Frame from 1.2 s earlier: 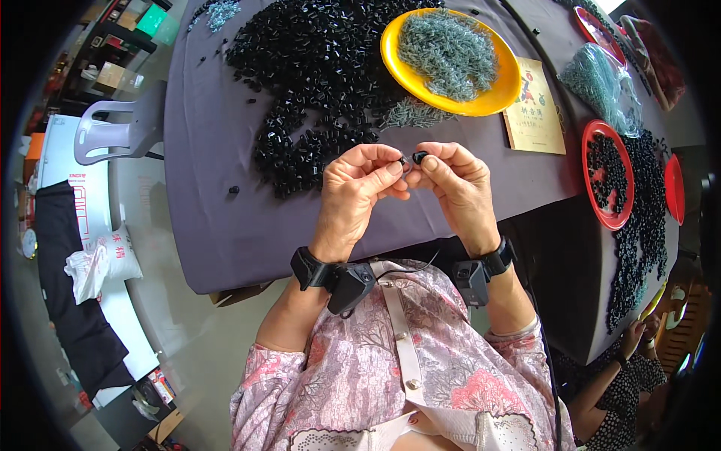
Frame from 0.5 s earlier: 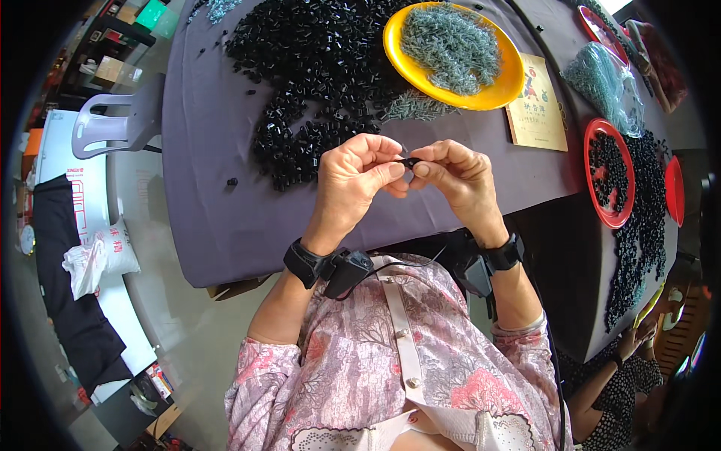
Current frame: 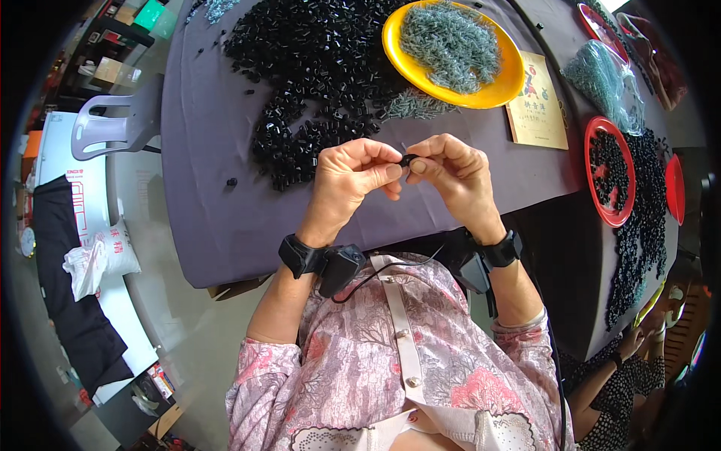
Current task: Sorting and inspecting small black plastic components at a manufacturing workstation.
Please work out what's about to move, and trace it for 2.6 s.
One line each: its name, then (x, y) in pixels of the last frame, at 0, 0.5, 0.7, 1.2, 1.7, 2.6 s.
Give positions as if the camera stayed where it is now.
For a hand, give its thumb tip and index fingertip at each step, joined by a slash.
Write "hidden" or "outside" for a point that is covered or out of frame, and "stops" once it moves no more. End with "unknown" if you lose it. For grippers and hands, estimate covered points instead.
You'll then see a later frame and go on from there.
small black plastic cap: (409, 160) (409, 161) (403, 164) (398, 161) (389, 178) (391, 166)
left hand: (398, 165)/(397, 157) (399, 164)/(395, 155) (394, 157)/(393, 152) (393, 164)/(392, 141) (380, 175)/(383, 162) (244, 186)/(239, 182)
right hand: (415, 162)/(412, 154) (415, 163)/(413, 157) (404, 177)/(408, 164) (401, 175)/(395, 148) (389, 188)/(388, 164) (406, 170)/(399, 154)

